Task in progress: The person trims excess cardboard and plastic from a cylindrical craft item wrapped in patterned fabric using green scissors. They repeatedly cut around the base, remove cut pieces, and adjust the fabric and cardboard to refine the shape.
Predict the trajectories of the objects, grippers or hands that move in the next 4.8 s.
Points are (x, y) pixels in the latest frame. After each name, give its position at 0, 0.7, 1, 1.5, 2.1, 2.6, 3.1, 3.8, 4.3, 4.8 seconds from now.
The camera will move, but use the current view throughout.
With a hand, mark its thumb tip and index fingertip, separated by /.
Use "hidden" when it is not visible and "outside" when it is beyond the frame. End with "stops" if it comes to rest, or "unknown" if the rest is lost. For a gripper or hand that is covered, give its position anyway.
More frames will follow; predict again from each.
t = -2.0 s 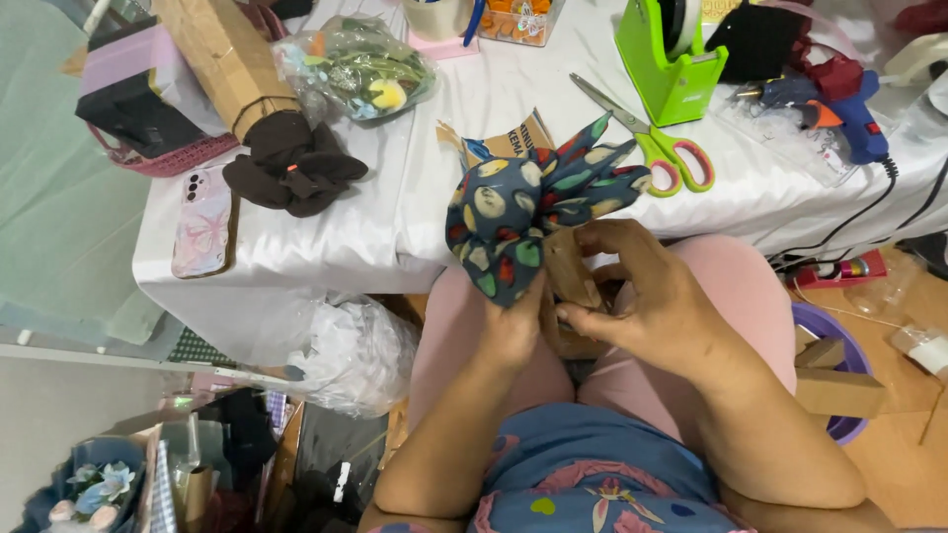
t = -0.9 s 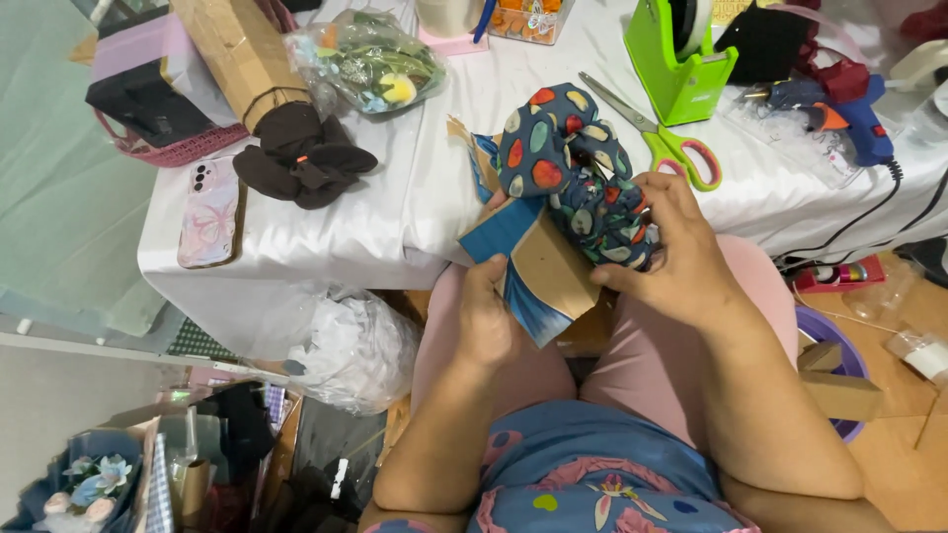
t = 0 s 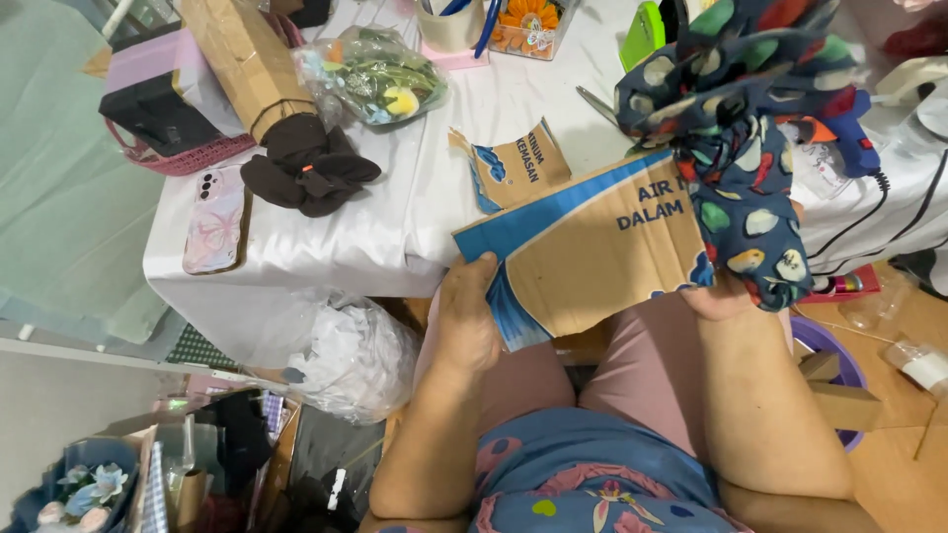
navy patterned fabric bundle with bow: (733, 155) (691, 151) (706, 149) (737, 153) (915, 173) (627, 93) (622, 114) stops
large cardboard piece printed AIR DALAM: (585, 249) (548, 249) (542, 248) (537, 253) (353, 264) (420, 241) (513, 229) (586, 317) (595, 309) (584, 307)
left hand: (497, 247)/(513, 235) (459, 257)/(480, 271) (443, 258)/(465, 274) (436, 257)/(451, 279) (299, 269)/(303, 249) (368, 254)/(374, 242) (450, 246)/(445, 209) (576, 283)/(597, 245) (588, 306)/(583, 283) (554, 294)/(538, 264)
right hand: (713, 187)/(672, 188) (672, 209)/(678, 201) (688, 218)/(694, 197) (718, 223)/(723, 182) outside/(922, 144) (654, 137)/(688, 101) (573, 285)/(607, 189) (603, 294)/(599, 291) (621, 293)/(616, 284) (619, 310)/(611, 294)

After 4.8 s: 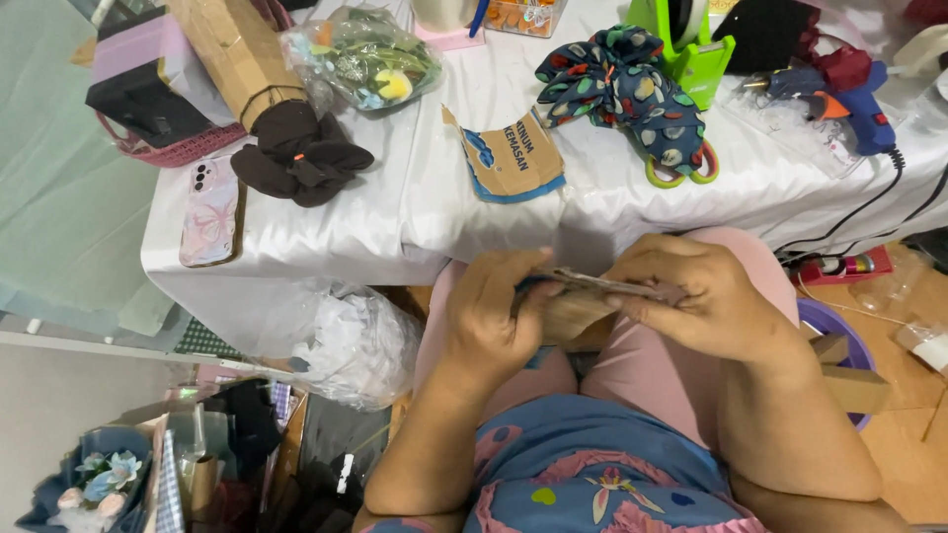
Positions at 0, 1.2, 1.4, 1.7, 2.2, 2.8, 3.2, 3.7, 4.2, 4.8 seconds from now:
navy patterned fabric bundle with bow: (630, 95) (630, 95) (630, 95) (630, 95) (630, 95) (630, 95) (630, 95) (630, 95) (628, 74) (643, 53)
large cardboard piece printed AIR DALAM: (581, 296) (638, 168) (634, 176) (632, 180) (540, 201) (568, 245) (598, 239) (527, 215) (492, 158) hidden
torn cardboard piece printed MINUM KEMASAN: (510, 158) (546, 198) (533, 186) (546, 201) (453, 221) (475, 265) (524, 258) (475, 190) (471, 115) (487, 119)
left hand: (549, 283)/(533, 252) (509, 209)/(492, 207) (492, 205)/(482, 202) (500, 203)/(497, 214) (425, 233)/(395, 209) (423, 269)/(403, 223) (475, 264)/(468, 215) (438, 212)/(399, 186) (449, 138)/(379, 130) (457, 154)/(456, 145)
right hand: (618, 299)/(609, 282) (660, 195)/(670, 185) (647, 210)/(659, 197) (646, 211)/(655, 199) (593, 243)/(613, 177) (524, 283)/(518, 251) (574, 272)/(553, 230) (618, 203)/(618, 151) (635, 153)/(680, 83) (660, 120)/(689, 89)

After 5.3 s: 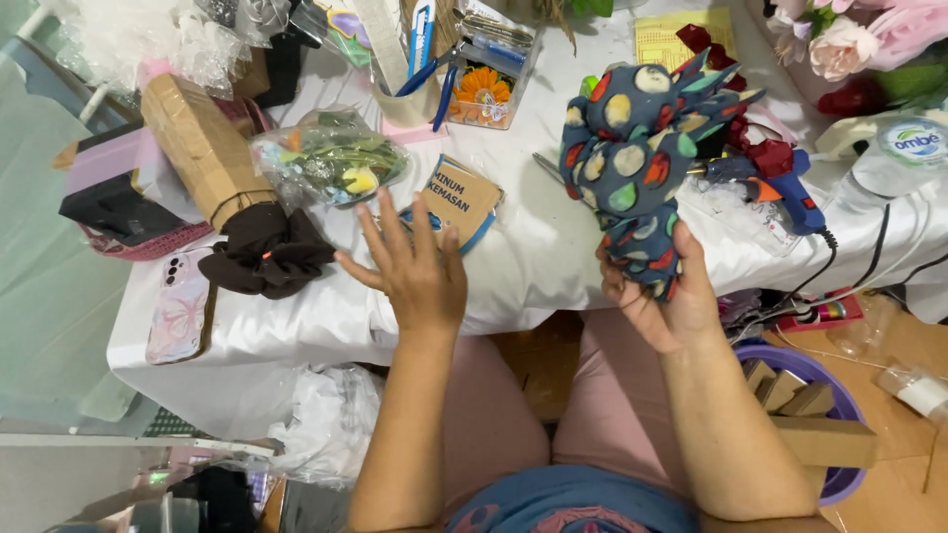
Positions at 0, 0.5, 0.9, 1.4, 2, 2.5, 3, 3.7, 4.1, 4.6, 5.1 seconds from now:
navy patterned fabric bundle with bow: (637, 170) (557, 277) (543, 281) (549, 264) (557, 305) (570, 335) (574, 336) (570, 286) (558, 283) (570, 281) (585, 281)
left hand: (453, 228)/(420, 201) (483, 286)/(486, 262) (457, 287)/(440, 262) (538, 320)/(503, 279) (567, 314)/(551, 286) (593, 363)/(595, 370) (583, 391)/(594, 349) (533, 343)/(536, 285) (569, 344)/(504, 280) (590, 367)/(515, 285) (610, 398)/(524, 273)
right hand: (683, 224)/(615, 235) (626, 319)/(586, 306) (623, 329)/(577, 308) (562, 352)/(592, 292) (603, 359)/(601, 319) (613, 311)/(605, 302) (621, 311)/(628, 310) (613, 372)/(624, 279) (626, 349)/(599, 283) (593, 361)/(608, 304) (647, 317)/(643, 310)

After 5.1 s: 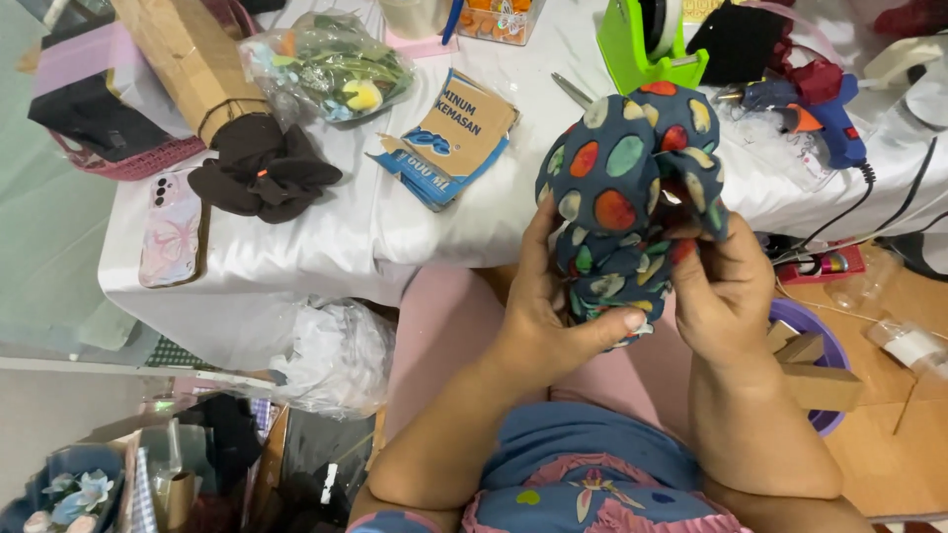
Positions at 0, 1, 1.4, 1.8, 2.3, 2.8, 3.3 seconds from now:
navy patterned fabric bundle with bow: (622, 200) (648, 176) (649, 175) (637, 158) (688, 167) (609, 188) (628, 197)
left hand: (640, 323)/(553, 193) (626, 318)/(539, 238) (612, 290)/(598, 223) (611, 281)/(569, 210) (637, 312)/(535, 236) (612, 275)/(592, 219) (611, 290)/(593, 231)
right hand: (680, 245)/(675, 239) (670, 266)/(680, 259) (720, 252)/(731, 248) (744, 245)/(771, 235) (648, 269)/(668, 267) (658, 263)/(677, 249) (640, 271)/(654, 261)

